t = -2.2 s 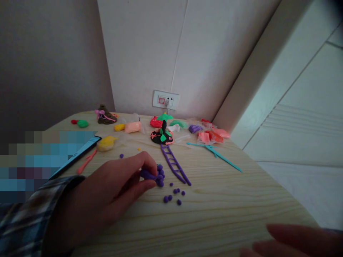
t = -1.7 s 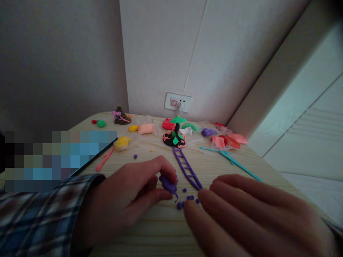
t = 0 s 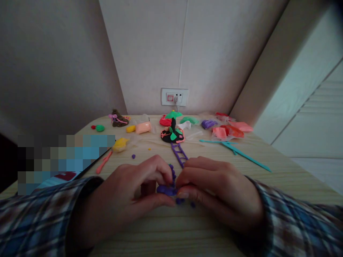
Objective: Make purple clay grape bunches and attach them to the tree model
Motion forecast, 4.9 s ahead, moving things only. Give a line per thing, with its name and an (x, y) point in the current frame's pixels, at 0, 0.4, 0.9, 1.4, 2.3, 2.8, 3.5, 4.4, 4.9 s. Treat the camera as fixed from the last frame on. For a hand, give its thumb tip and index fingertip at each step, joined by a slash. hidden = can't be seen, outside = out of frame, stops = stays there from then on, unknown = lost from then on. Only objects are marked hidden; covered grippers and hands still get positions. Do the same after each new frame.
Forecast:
purple clay lump: (167, 191) (168, 195) (165, 183) (161, 186) (161, 185) (160, 189) (161, 191) (160, 177) (163, 180)
small purple clay ball: hidden hidden (186, 171) (190, 174) (198, 179) hidden hidden hidden hidden
left hand: (177, 197)/(166, 192) (178, 200)/(167, 200) (167, 183)/(172, 188) (169, 189)/(173, 190) (170, 188)/(165, 190) (170, 192)/(167, 194) (168, 191)/(165, 194) (160, 178)/(170, 182) (161, 182)/(170, 182)
right hand: (172, 186)/(180, 198) (177, 194)/(182, 213) (189, 164)/(179, 174) (191, 165)/(182, 172) (192, 170)/(201, 184) (199, 163)/(188, 176) (200, 169)/(193, 180) (187, 172)/(179, 182) (180, 184)/(178, 194)

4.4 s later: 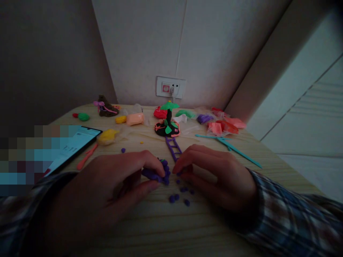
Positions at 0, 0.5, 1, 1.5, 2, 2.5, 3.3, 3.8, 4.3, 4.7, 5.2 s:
purple clay lump: (152, 175) (156, 178) (160, 198) (161, 202) (159, 212) (163, 194) (154, 184) (151, 178) (155, 207) (155, 202) (151, 194)
left hand: (152, 175)/(163, 180) (153, 180)/(163, 180) (165, 196)/(156, 207) (167, 197)/(155, 213) (177, 196)/(152, 221) (169, 194)/(155, 201) (160, 182)/(169, 191) (155, 177)/(161, 182) (154, 204)/(165, 216) (151, 198)/(161, 211) (152, 193)/(160, 201)
right hand: (182, 169)/(173, 179) (174, 182)/(171, 192) (156, 211)/(168, 205) (174, 197)/(176, 221) (167, 204)/(169, 223) (184, 186)/(184, 207) (191, 169)/(185, 186) (187, 168)/(191, 181) (184, 172)/(191, 189) (191, 171)/(187, 182) (188, 173)/(185, 190)

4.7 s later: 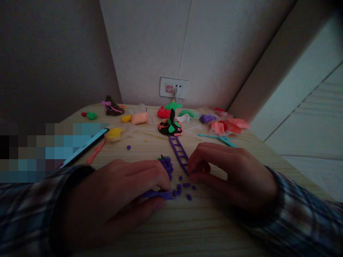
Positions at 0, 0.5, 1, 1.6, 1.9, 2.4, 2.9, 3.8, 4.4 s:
purple clay lump: (159, 194) (156, 187) (155, 187) (159, 187) (160, 190) (166, 197) (165, 191) (157, 188) (157, 195)
left hand: (155, 190)/(165, 202) (157, 186)/(164, 192) (156, 181)/(164, 192) (162, 187)/(164, 195) (170, 194)/(162, 197) (191, 210)/(156, 206) (169, 189)/(168, 205) (162, 191)/(170, 202) (161, 195)/(167, 206)
right hand: (194, 167)/(190, 177) (191, 169)/(187, 184) (176, 192)/(187, 201) (182, 192)/(176, 205) (173, 197)/(176, 202) (169, 183)/(174, 195) (179, 185)/(183, 212) (193, 167)/(183, 186) (183, 172)/(183, 188)

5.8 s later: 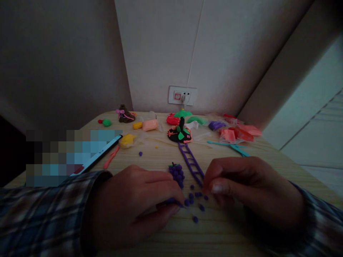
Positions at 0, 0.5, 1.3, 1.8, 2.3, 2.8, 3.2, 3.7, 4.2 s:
purple clay lump: (171, 202) (168, 195) (168, 190) (168, 187) (165, 180) (167, 182) (168, 183) (168, 181) (166, 186)
left hand: (173, 196)/(179, 210) (166, 196)/(173, 203) unknown
right hand: (192, 184)/(204, 197) (192, 191)/(198, 200) unknown

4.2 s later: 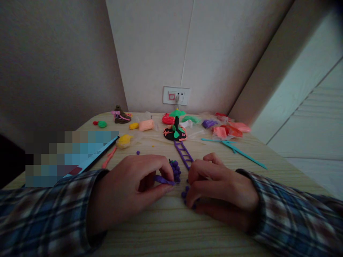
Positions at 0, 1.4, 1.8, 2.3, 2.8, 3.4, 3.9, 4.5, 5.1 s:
purple clay lump: (164, 181) (165, 181) (162, 178) (154, 181) (149, 190) (149, 184) (150, 181) stops
small purple clay piece: hidden hidden (190, 177) (193, 170) (197, 171) hidden hidden (194, 173) (197, 173)
left hand: (167, 182)/(168, 188) (171, 182)/(170, 194) (172, 180)/(176, 190) (156, 180)/(156, 190) (157, 184)/(156, 194) (156, 177)/(160, 185) (159, 177)/(163, 173) (157, 173)/(163, 173) (158, 168)/(166, 175)
right hand: (194, 200)/(188, 208) (190, 178)/(194, 193) (187, 174)/(184, 184) (195, 169)/(186, 171) (189, 176)/(190, 180) (189, 176)/(192, 186) (191, 174)/(188, 184) (190, 176)/(193, 177) (190, 178)/(191, 184)

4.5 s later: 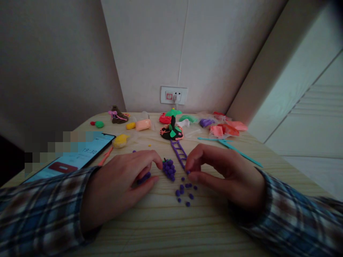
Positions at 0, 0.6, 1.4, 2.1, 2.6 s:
left hand: (152, 172)/(159, 173) (152, 167)/(160, 174) (152, 168)/(160, 176) (153, 172)/(162, 183) (160, 178)/(166, 187)
right hand: (184, 175)/(187, 175) (184, 177)/(184, 182) (180, 176)/(189, 181) (185, 173)/(185, 180) (186, 170)/(192, 181)

